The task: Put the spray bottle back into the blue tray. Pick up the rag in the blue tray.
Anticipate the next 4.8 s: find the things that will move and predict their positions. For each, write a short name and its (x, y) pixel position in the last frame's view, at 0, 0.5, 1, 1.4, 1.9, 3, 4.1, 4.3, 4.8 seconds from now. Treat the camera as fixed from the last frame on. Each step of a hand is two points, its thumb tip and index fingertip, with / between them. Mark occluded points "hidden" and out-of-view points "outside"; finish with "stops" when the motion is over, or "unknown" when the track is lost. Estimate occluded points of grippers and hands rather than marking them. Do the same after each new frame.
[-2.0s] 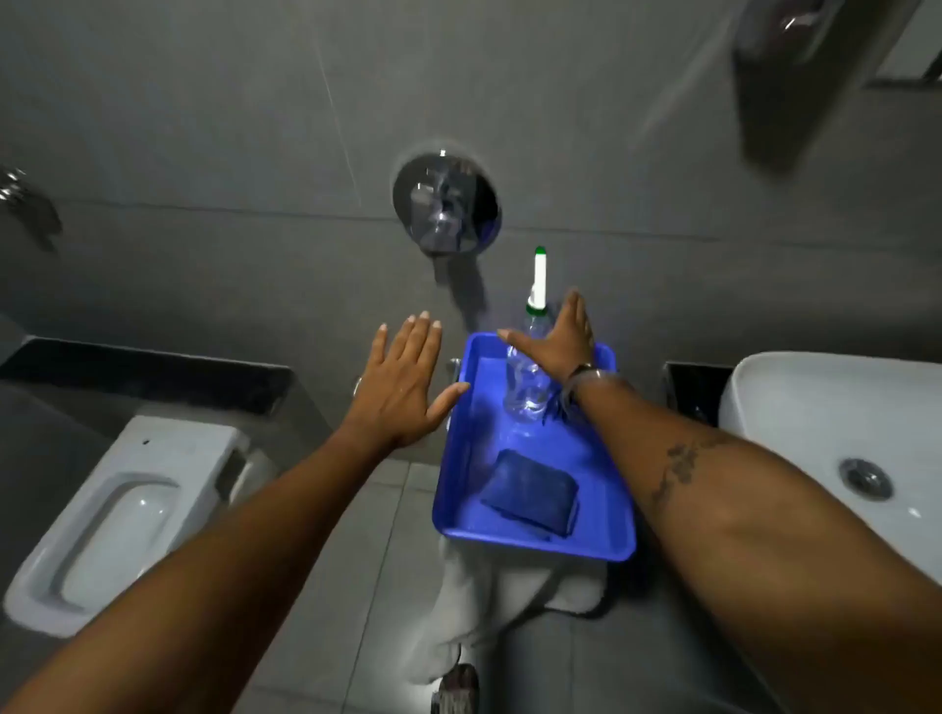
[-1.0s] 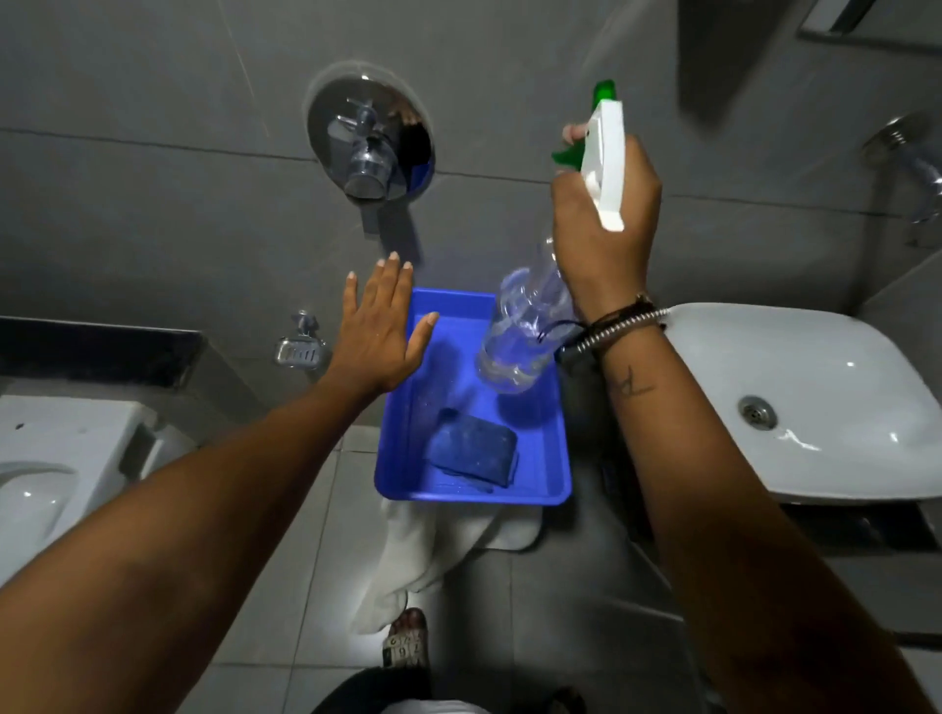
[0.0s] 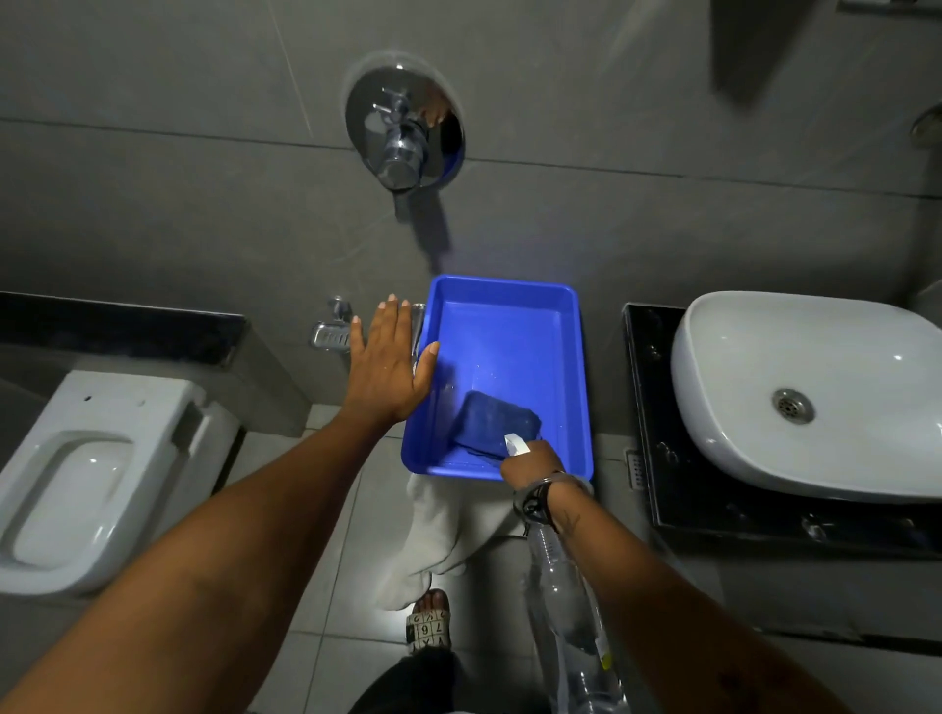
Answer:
clear spray bottle with white and green trigger: (559, 581) (554, 581) (545, 576) (568, 371) (498, 272) stops
blue folded rag: (495, 424) (495, 424) (495, 424) (495, 424) (495, 424) (495, 424) (529, 379) (581, 377) (639, 438)
left hand: (431, 344)/(403, 307) (421, 338)/(393, 304) (423, 331)/(395, 296) (434, 301)/(404, 261) (450, 273)/(423, 226) (455, 356)/(437, 353) (529, 345)/(542, 355) (576, 355)/(593, 357) (632, 412)/(629, 417)
right hand: (505, 455)/(509, 462) (507, 456)/(506, 460) (514, 462)/(510, 454) (548, 231)/(539, 215) (496, 186)/(509, 183) (487, 380)/(511, 362) (536, 373)/(535, 381) (584, 371)/(574, 382) (747, 381)/(733, 405)

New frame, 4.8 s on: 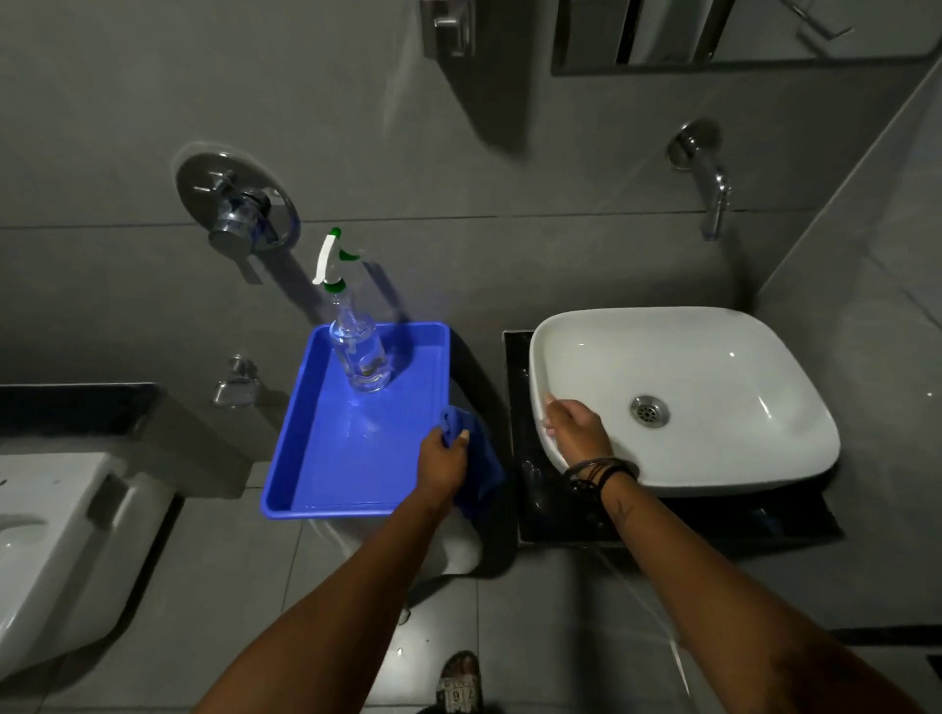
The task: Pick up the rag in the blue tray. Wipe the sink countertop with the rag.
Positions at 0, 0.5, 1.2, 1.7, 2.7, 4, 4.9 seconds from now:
blue folded rag: (471, 459) (506, 472) (548, 488) (529, 468) (519, 362) (522, 447) (524, 338)
left hand: (461, 436)/(462, 440) (524, 468)/(497, 445) (568, 510)/(542, 457) (547, 480)/(519, 453) (525, 374)/(511, 354) (536, 465)/(519, 437) (530, 355)/(526, 332)
right hand: (544, 395)/(539, 419) (602, 386)/(590, 407) (584, 390)/(578, 420) (581, 406)/(571, 411) (594, 447)/(605, 426) (599, 459)/(604, 433) (594, 442)/(602, 437)

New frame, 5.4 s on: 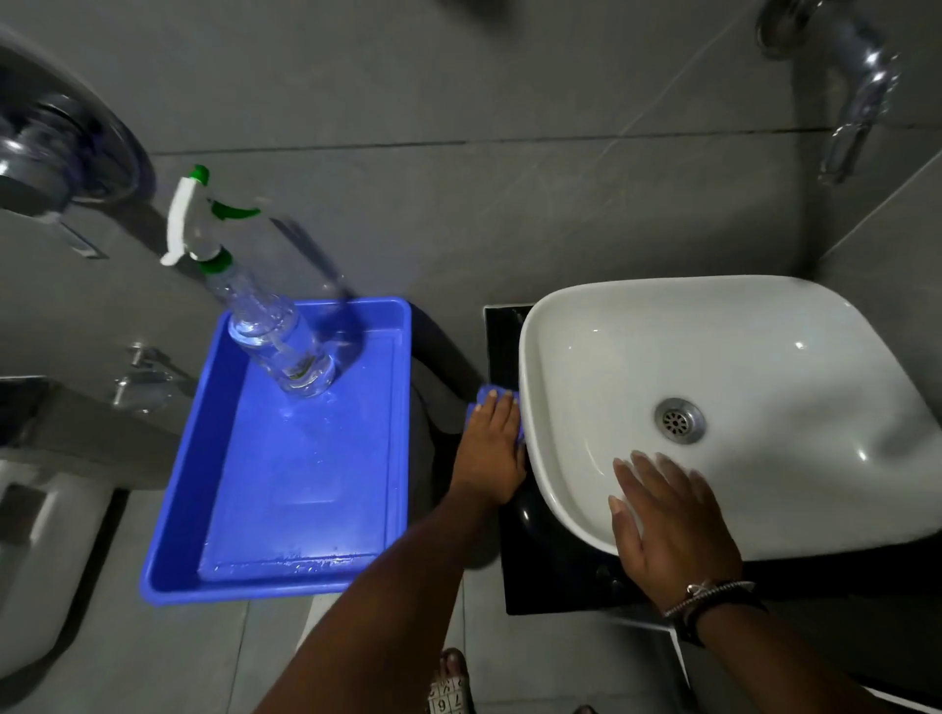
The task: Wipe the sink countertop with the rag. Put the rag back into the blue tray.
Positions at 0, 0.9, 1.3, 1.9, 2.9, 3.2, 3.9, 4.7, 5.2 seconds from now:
blue folded rag: (497, 408) (581, 576) (573, 592) (550, 589) (818, 564) (706, 585) (590, 603) (606, 660) (465, 632)
left hand: (524, 437)/(515, 397) (626, 609)/(600, 552) (578, 591)/(584, 558) (668, 503)/(590, 419) (670, 505)/(590, 420) (670, 505)/(594, 421) (574, 601)/(550, 615) (579, 631)/(586, 632) (429, 636)/(457, 619)
right hand: (621, 505)/(624, 476) (683, 534)/(677, 484) (554, 613)/(570, 550) (540, 584)/(559, 532) (845, 550)/(878, 537) (688, 564)/(710, 549) (610, 595)/(617, 556) (611, 635)/(630, 606) (493, 652)/(480, 619)

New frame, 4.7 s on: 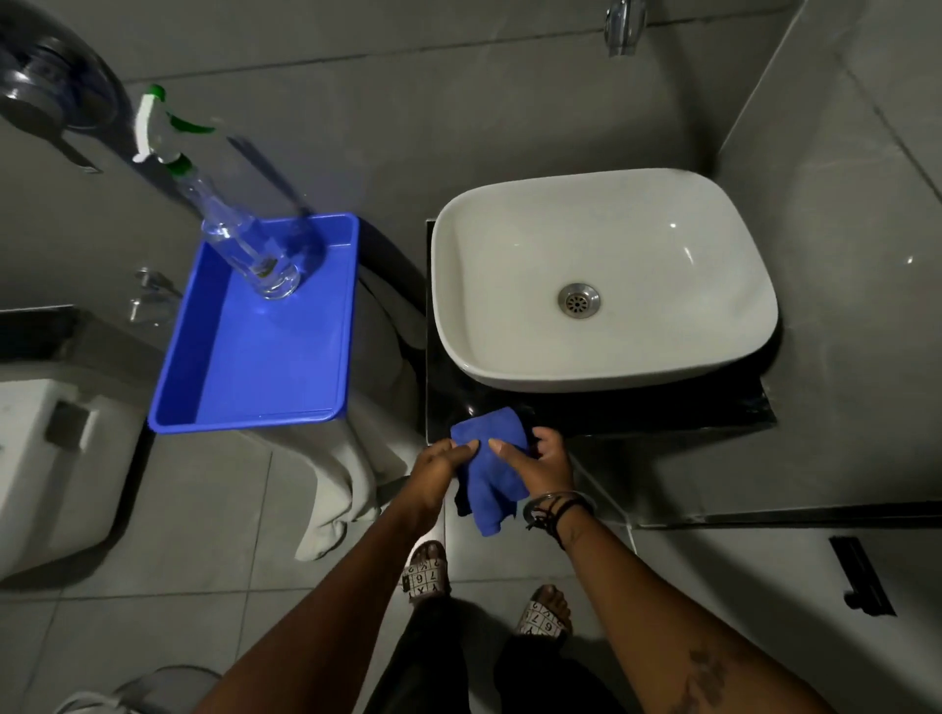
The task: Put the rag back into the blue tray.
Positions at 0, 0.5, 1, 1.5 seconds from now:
blue folded rag: (490, 465) (369, 428) (231, 368) (261, 379)
left hand: (470, 444)/(477, 447) (338, 423)/(364, 420) (218, 381)/(227, 366) (231, 385)/(221, 379)
right hand: (492, 445)/(516, 432) (388, 438)/(386, 427) (237, 377)/(248, 366) (284, 379)/(302, 362)

